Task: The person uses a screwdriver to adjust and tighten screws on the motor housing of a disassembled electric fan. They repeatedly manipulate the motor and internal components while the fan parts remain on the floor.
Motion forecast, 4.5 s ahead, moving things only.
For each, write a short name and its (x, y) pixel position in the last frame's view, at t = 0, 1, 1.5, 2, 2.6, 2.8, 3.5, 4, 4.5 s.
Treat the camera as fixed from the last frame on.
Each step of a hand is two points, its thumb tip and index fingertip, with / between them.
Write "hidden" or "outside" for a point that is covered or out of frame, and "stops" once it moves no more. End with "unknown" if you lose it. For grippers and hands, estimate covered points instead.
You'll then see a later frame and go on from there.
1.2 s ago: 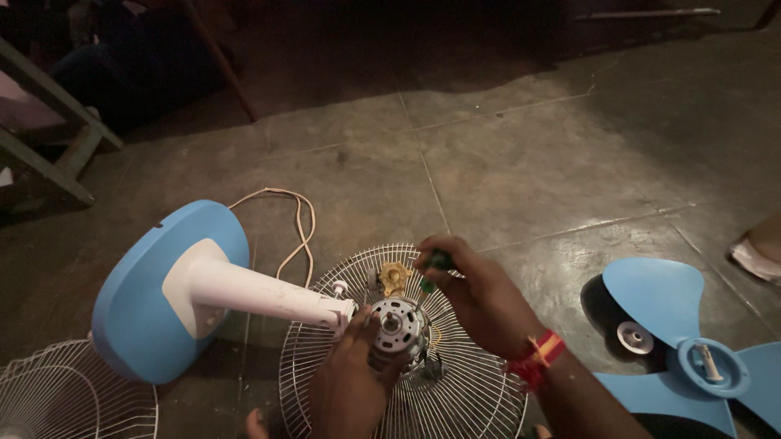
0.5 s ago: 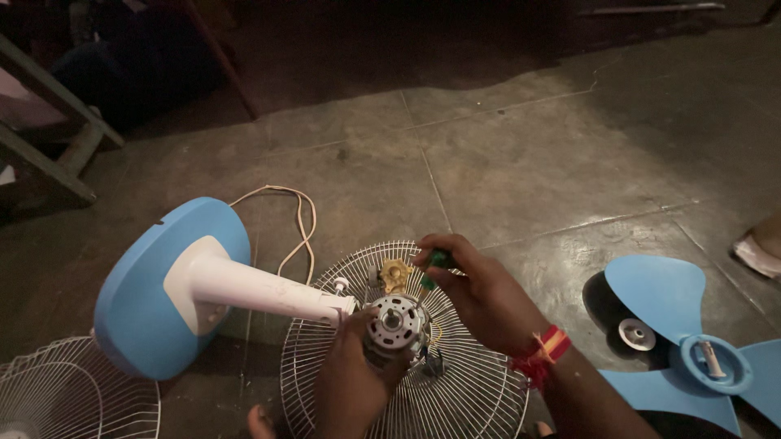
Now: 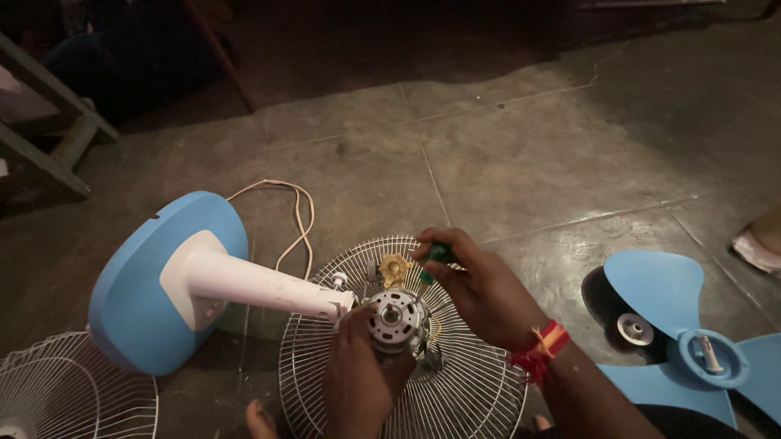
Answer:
green-handled screwdriver: (431, 266) (430, 267) (431, 267) (430, 265) (431, 265) (434, 263) (416, 265) (412, 269) (422, 255)
left hand: (413, 348)/(373, 306) (417, 340)/(372, 306) (416, 341)/(371, 310) (411, 348)/(372, 307) (413, 342)/(372, 312) (418, 339)/(373, 310) (414, 289)/(406, 260) (422, 279)/(417, 259) (438, 278)/(427, 245)
right hand: (430, 269)/(423, 241) (429, 271)/(421, 242) (430, 270)/(422, 244) (428, 269)/(420, 241) (429, 270)/(422, 242) (435, 266)/(423, 232) (422, 263)/(399, 238) (409, 273)/(437, 255) (419, 264)/(418, 239)

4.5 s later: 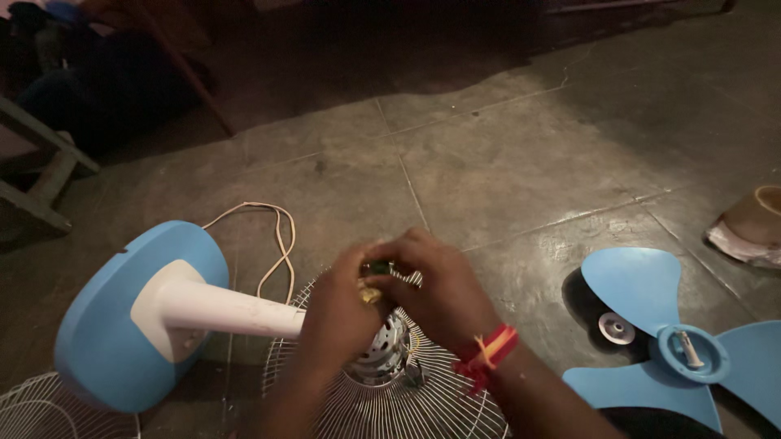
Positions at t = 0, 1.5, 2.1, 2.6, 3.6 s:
green-handled screwdriver: (378, 273) (379, 322) (384, 331) (370, 327) (371, 326)
left hand: (398, 294)/(387, 262) (352, 371)/(336, 353) (377, 373)/(356, 334) (373, 350)/(372, 321) (391, 352)/(369, 308)
right hand: (372, 284)/(370, 259) (375, 321)/(377, 289) (360, 350)/(372, 313) (364, 334)/(347, 307) (345, 340)/(373, 309)

